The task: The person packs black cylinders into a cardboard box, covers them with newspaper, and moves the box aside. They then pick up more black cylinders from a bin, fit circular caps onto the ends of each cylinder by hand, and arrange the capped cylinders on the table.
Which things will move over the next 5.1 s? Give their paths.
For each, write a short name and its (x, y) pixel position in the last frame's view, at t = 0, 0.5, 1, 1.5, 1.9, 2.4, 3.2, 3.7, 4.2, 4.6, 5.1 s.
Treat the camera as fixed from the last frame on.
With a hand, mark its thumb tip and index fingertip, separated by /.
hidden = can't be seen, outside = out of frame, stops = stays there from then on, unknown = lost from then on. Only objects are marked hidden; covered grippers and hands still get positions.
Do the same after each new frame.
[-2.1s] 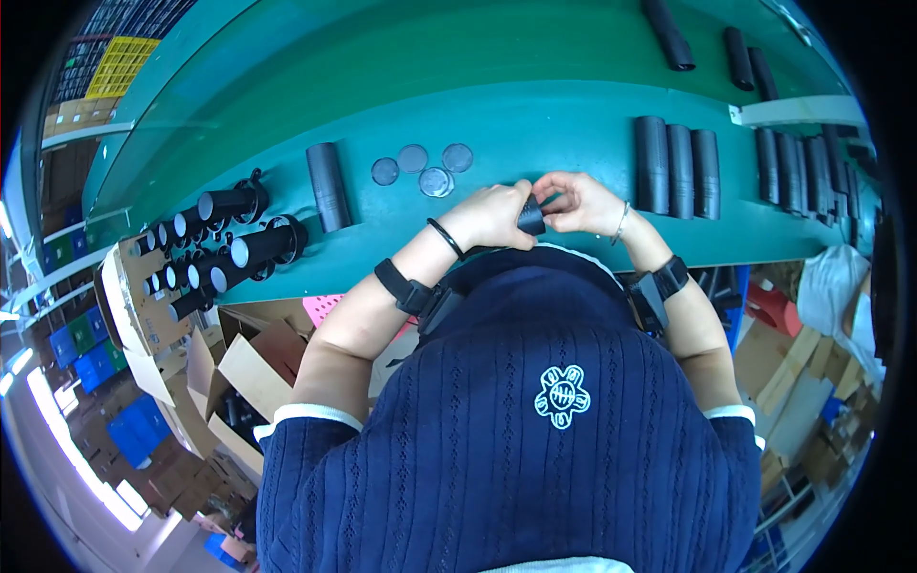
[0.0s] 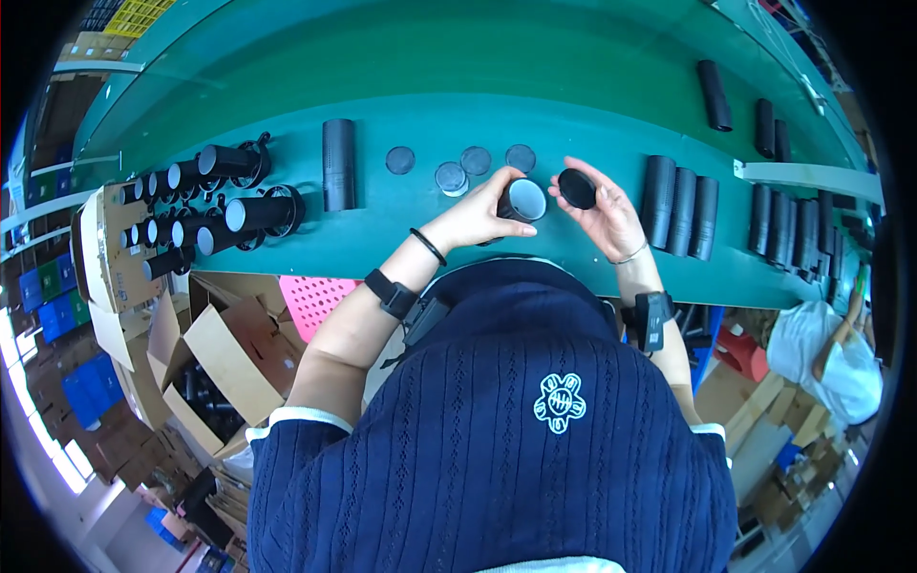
black cylinder: (520, 203) (527, 211) (520, 206) (519, 207) (520, 208) (520, 220) (545, 179) (573, 176) (542, 212) (534, 226) (544, 215)
round black cap: (576, 188) (548, 203) (549, 201) (547, 204) (547, 204) (534, 221) (519, 184) (561, 188) (528, 206) (524, 226) (517, 199)
left hand: (534, 231)/(529, 180) (550, 242)/(547, 182) (555, 221)/(546, 187) (552, 221)/(546, 191) (553, 219)/(546, 192) (540, 226)/(536, 181) (543, 191)/(552, 163) (578, 202)/(578, 161) (535, 245)/(530, 190) (533, 256)/(531, 204) (532, 231)/(526, 182)
right hand: (603, 188)/(570, 159) (556, 229)/(547, 183) (550, 230)/(545, 187) (547, 230)/(540, 188) (549, 231)/(542, 189) (541, 214)/(532, 195) (534, 220)/(535, 166) (543, 182)/(557, 132) (547, 218)/(541, 186) (536, 231)/(525, 203) (537, 259)/(539, 189)

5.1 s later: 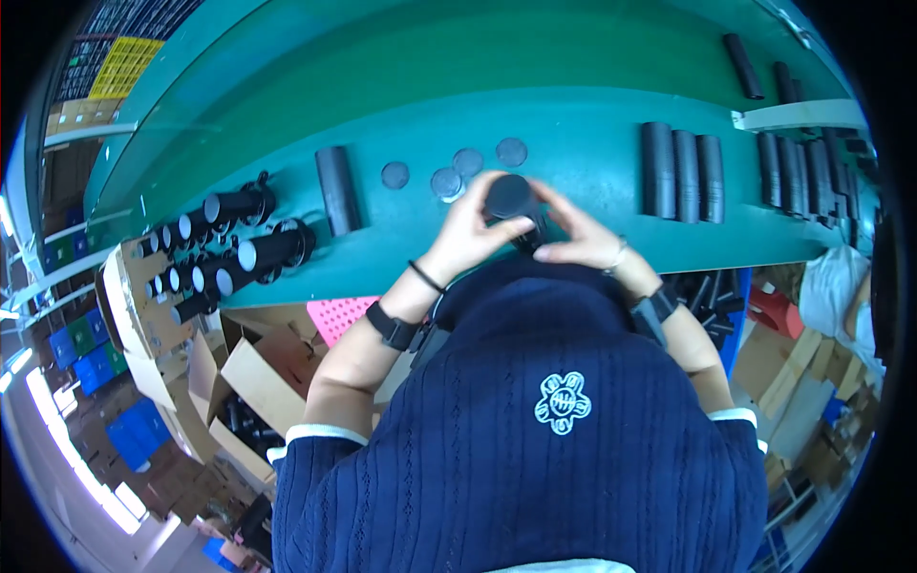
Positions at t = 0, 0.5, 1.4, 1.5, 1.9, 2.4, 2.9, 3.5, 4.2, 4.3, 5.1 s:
black cylinder: (517, 213) (641, 21) (671, 23) stops
black cylinder: (658, 170) (658, 170) (549, 214) (547, 218) (534, 203) (524, 199) (524, 206) (525, 192) (624, 24) stops
black cylinder: (338, 191) (338, 191) (338, 191) (338, 191) (338, 191) (338, 191) (338, 191) (338, 191) (377, 175) (408, 180) (524, 199)
left hand: (529, 226)/(514, 178) (455, 184)/(461, 180) (552, 250)/(559, 187) (550, 253)/(558, 190) (540, 215)/(534, 180) (541, 210)/(524, 159) (536, 214)/(533, 163) (522, 219)/(526, 158) (397, 180)/(360, 149) (436, 191)/(406, 148) (536, 206)/(519, 159)
right hand: (540, 252)/(530, 181) (635, 51)/(655, 27) (573, 207)/(551, 180) (569, 208)/(548, 182) (563, 197)/(549, 183) (539, 192)/(524, 174) (535, 238)/(533, 176) (549, 224)/(545, 166) (619, 44)/(627, 22) (593, 47)/(593, 24) (536, 187)/(528, 148)

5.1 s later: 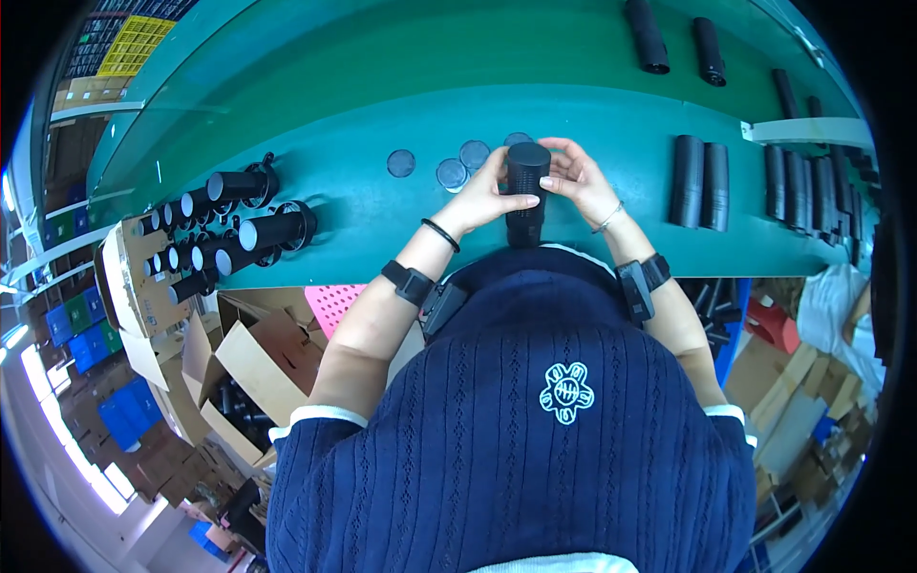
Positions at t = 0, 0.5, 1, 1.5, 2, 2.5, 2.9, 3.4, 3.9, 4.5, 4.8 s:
black cylinder: (527, 193) (515, 195) (509, 202) (505, 217) (500, 224) (552, 79) (663, 30) stops
black cylinder: (688, 180) (688, 180) (688, 180) (688, 180) (688, 180) (688, 180) (650, 183) (585, 189) (544, 190) (549, 196) (544, 188)
left hand: (539, 202)/(525, 154) (531, 222)/(520, 172) (528, 240)/(521, 180) (528, 246)/(519, 196) (523, 255)/(514, 204) (502, 163)/(457, 116) (473, 173)/(476, 167) (573, 190)/(567, 157) (552, 218)/(550, 166) (553, 225)/(550, 170) (548, 216)/(546, 167)
right hand: (540, 182)/(535, 143) (526, 214)/(523, 163) (521, 232)/(515, 174) (517, 249)/(518, 193) (519, 260)/(511, 199) (557, 135)/(576, 88) (641, 80)/(659, 54) (578, 224)/(607, 156) (564, 187)/(548, 166) (542, 230)/(549, 163) (534, 214)/(548, 161)

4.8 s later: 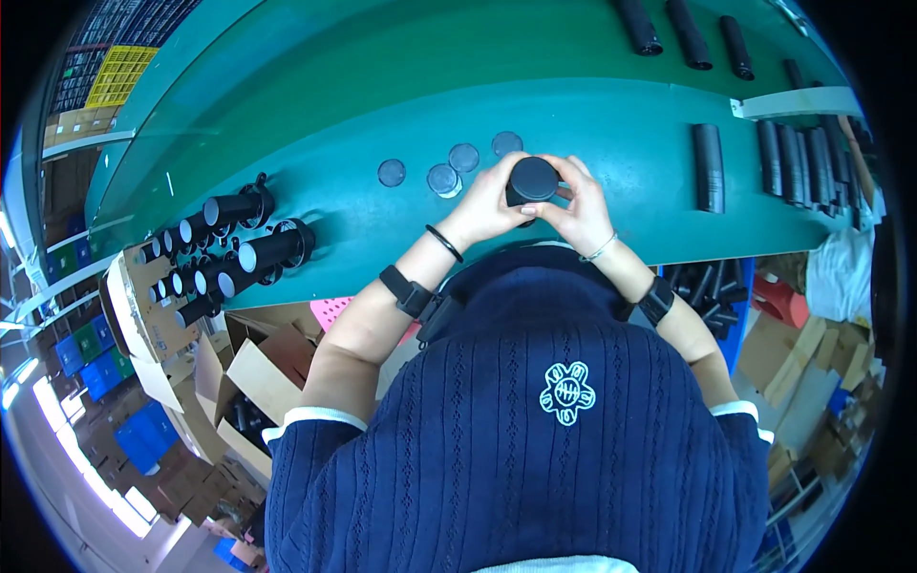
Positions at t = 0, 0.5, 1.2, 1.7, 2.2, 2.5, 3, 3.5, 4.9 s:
black cylinder: (530, 186) (532, 202) (546, 195) (551, 159) (610, 8) stops
black cylinder: (709, 168) (709, 168) (709, 168) (709, 168) (709, 168) (688, 167) (535, 196) (519, 204) (527, 42)
left hand: (540, 213)/(534, 164) (543, 236)/(544, 180) (559, 235)/(566, 172) (551, 212)/(539, 140) (457, 157)/(458, 148) (489, 157)/(492, 151) (541, 228)/(535, 172) (530, 221)/(527, 181) (412, 207)/(433, 176)
right hand: (525, 212)/(535, 158) (531, 233)/(533, 172) (541, 222)/(539, 166) (560, 165)/(556, 122) (618, 44)/(635, 30) (670, 176)/(695, 154) (577, 183)/(558, 161) (535, 189)/(515, 178) (547, 75)/(552, 32)

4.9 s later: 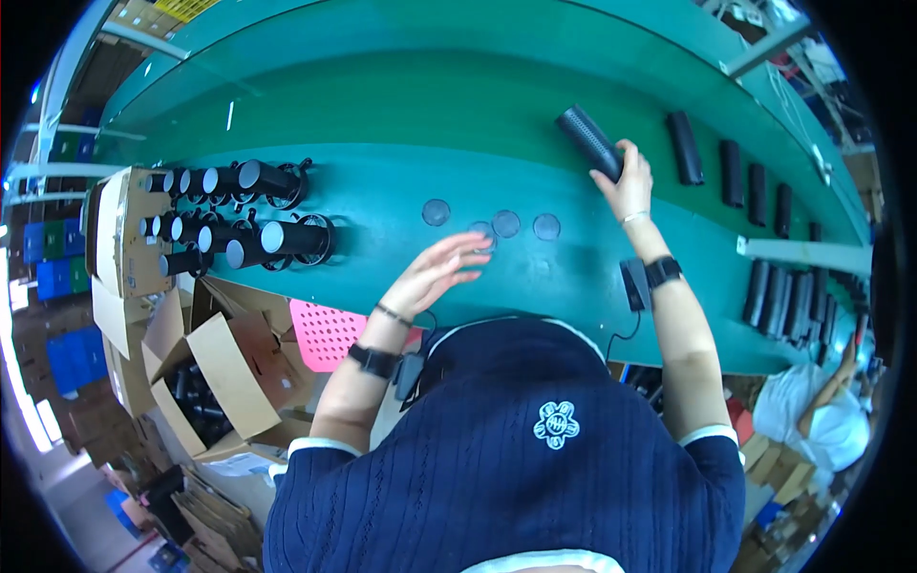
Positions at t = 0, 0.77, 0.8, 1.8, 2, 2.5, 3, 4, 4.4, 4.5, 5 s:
black cylinder: (593, 143) (524, 134) (523, 135) (618, 121) stops
left hand: (457, 256)/(477, 234) (390, 320)/(403, 309) (387, 320)/(401, 310) (353, 308)/(349, 307) (356, 318)/(350, 315) (382, 376)/(380, 370) (376, 405)/(381, 399) (361, 360)/(361, 347) (400, 341)/(401, 326) (460, 347)/(467, 333) (570, 342)/(567, 334)
right hand: (598, 177)/(617, 142) (550, 155)/(547, 122) (550, 155)/(546, 121) (613, 181)/(616, 162) (628, 228)/(629, 216) (621, 264)/(622, 259) (595, 373)/(590, 388) (467, 525)/(470, 524) (527, 443)/(526, 442) (526, 433)/(525, 432) (517, 411)/(518, 418)

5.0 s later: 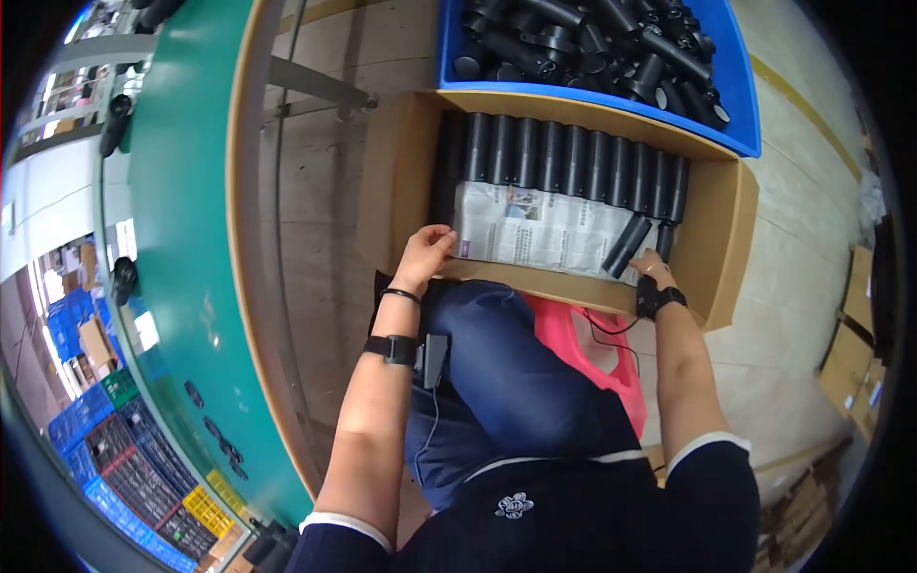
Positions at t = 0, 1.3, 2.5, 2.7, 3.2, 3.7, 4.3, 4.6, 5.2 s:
bunch of black cylinders: (514, 152) (524, 163) (508, 169) (506, 170) (506, 178) (571, 185) hidden hidden hidden
left hand: (444, 237)/(441, 234) (484, 141)/(435, 139) (464, 165)/(476, 169) (456, 165)/(475, 171) (469, 171)/(487, 175) (524, 171)/(544, 174) unknown
right hand: (618, 260)/(633, 252) (553, 160)/(585, 164) (570, 166)/(554, 169) (569, 168)/(550, 172) (555, 172)/(542, 174) (621, 187)/(601, 178) unknown

